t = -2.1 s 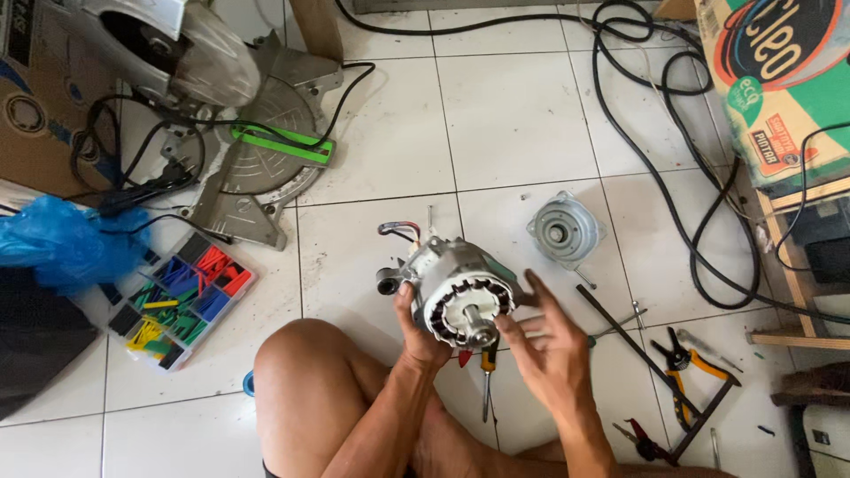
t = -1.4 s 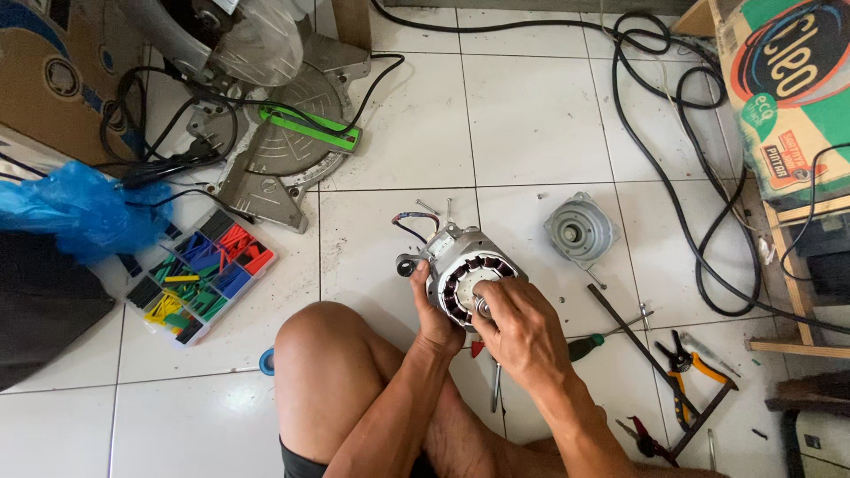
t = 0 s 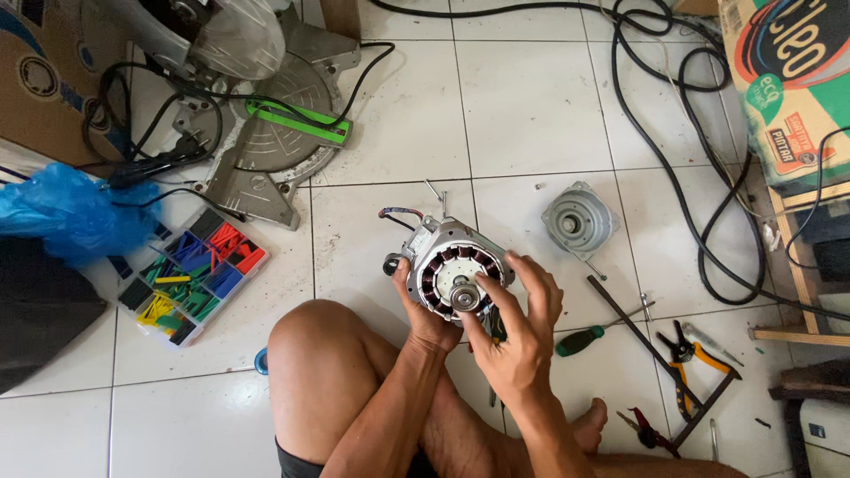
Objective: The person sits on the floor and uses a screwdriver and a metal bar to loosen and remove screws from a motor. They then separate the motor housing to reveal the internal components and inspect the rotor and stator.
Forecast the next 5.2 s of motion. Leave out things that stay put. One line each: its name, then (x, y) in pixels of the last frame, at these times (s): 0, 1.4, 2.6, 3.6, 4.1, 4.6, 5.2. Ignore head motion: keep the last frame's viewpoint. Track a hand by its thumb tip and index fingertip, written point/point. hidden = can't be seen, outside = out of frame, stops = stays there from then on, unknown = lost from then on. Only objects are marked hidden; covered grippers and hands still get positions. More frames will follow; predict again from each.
silver electric motor: (456, 272) (461, 299) (492, 325) (507, 319) (505, 299) (480, 267) (476, 270)
left hand: (405, 266)/(447, 245) (435, 277)/(470, 245) (478, 267)/(497, 290) (485, 271)/(505, 290) (474, 258)/(505, 281) (445, 248)/(485, 250) (446, 244)/(478, 253)
right hand: (466, 308)/(479, 283) (549, 305)/(550, 277) (524, 284)/(516, 311) (529, 273)/(511, 284) (539, 254)/(520, 258) (457, 305)/(517, 241) (458, 282)/(496, 245)

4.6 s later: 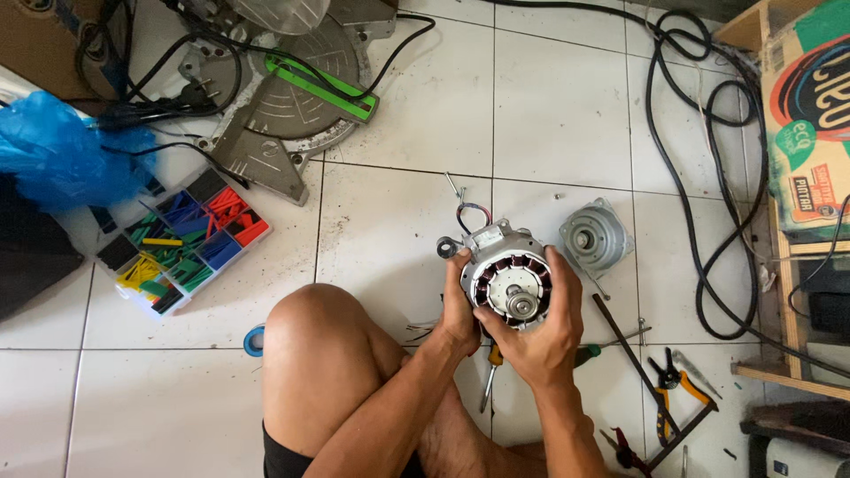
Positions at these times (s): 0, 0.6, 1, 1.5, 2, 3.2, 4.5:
silver electric motor: (507, 279) (502, 281) (495, 278) (490, 280) (492, 282) (489, 282) (488, 276)
left hand: (471, 252)/(509, 259) (473, 248)/(501, 261) (459, 246)/(494, 258) (456, 242)/(489, 257) (456, 246)/(494, 259) (452, 253)/(486, 264) (442, 255)/(479, 270)
right hand: (482, 317)/(555, 259) (485, 292)/(533, 260) (476, 311)/(514, 278) (475, 315)/(500, 291) (486, 304)/(502, 299) (483, 299)/(500, 297) (507, 322)/(547, 287)

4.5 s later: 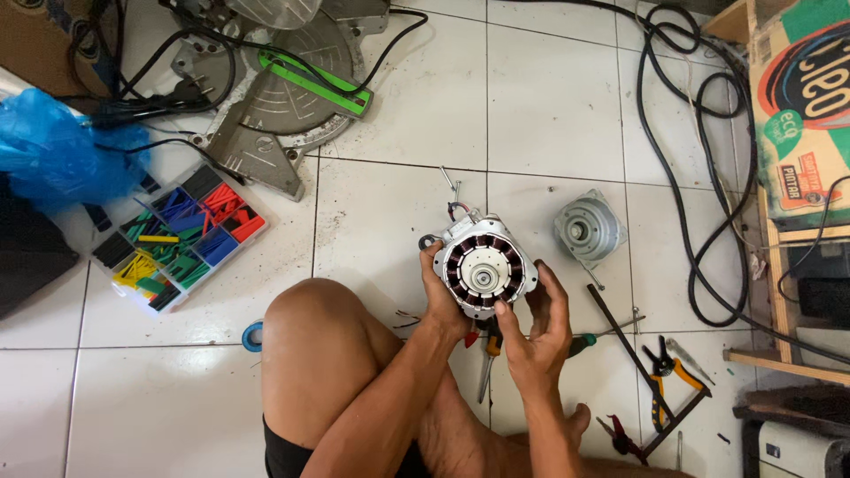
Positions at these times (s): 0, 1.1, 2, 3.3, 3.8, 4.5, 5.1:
silver electric motor: (483, 267) (485, 264) (469, 246) (465, 245) (467, 244) (474, 236) (473, 236)
left hand: (438, 248)/(475, 262) (437, 247)/(476, 247) (427, 246)/(454, 231) (425, 243)/(449, 230) (425, 240)/(449, 225) (430, 229)/(457, 218) (428, 231)/(454, 221)
right hand: (503, 312)/(542, 276) (495, 317)/(541, 269) (481, 352)/(517, 315) (512, 318)/(520, 308) (505, 265)/(512, 267) (517, 260)/(520, 250) (514, 263)/(517, 256)

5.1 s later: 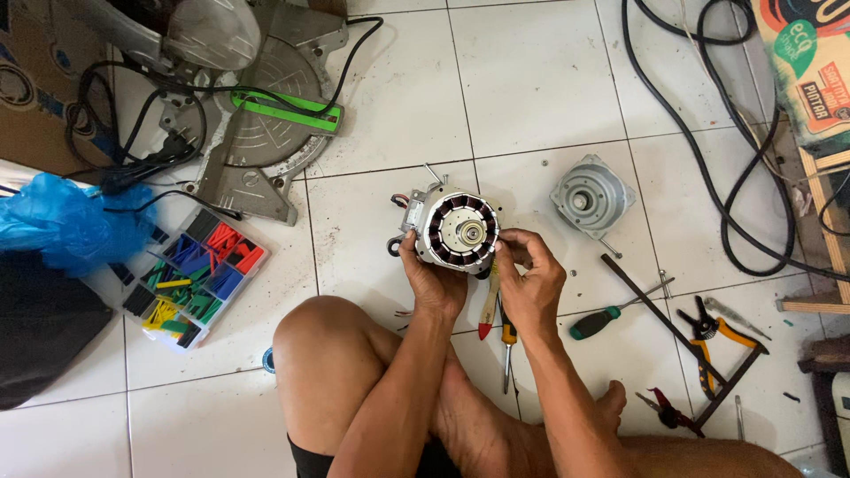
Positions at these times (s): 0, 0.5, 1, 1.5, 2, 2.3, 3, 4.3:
silver electric motor: (457, 230) (456, 231) (451, 232) (450, 232) (448, 233) (448, 234) (445, 232) (475, 255)
left hand: (410, 233)/(439, 217) (408, 233)/(438, 217) (406, 232)/(435, 216) (403, 233)/(435, 214) (404, 235)/(437, 217) (404, 236)/(434, 221) (404, 239)/(433, 224) (437, 237)/(479, 235)
right hand: (502, 250)/(503, 242) (500, 253)/(502, 245) (488, 269)/(495, 250) (474, 277)/(491, 258) (474, 276)/(488, 258) (470, 280)/(478, 262) (455, 285)/(463, 266) (490, 273)/(521, 222)

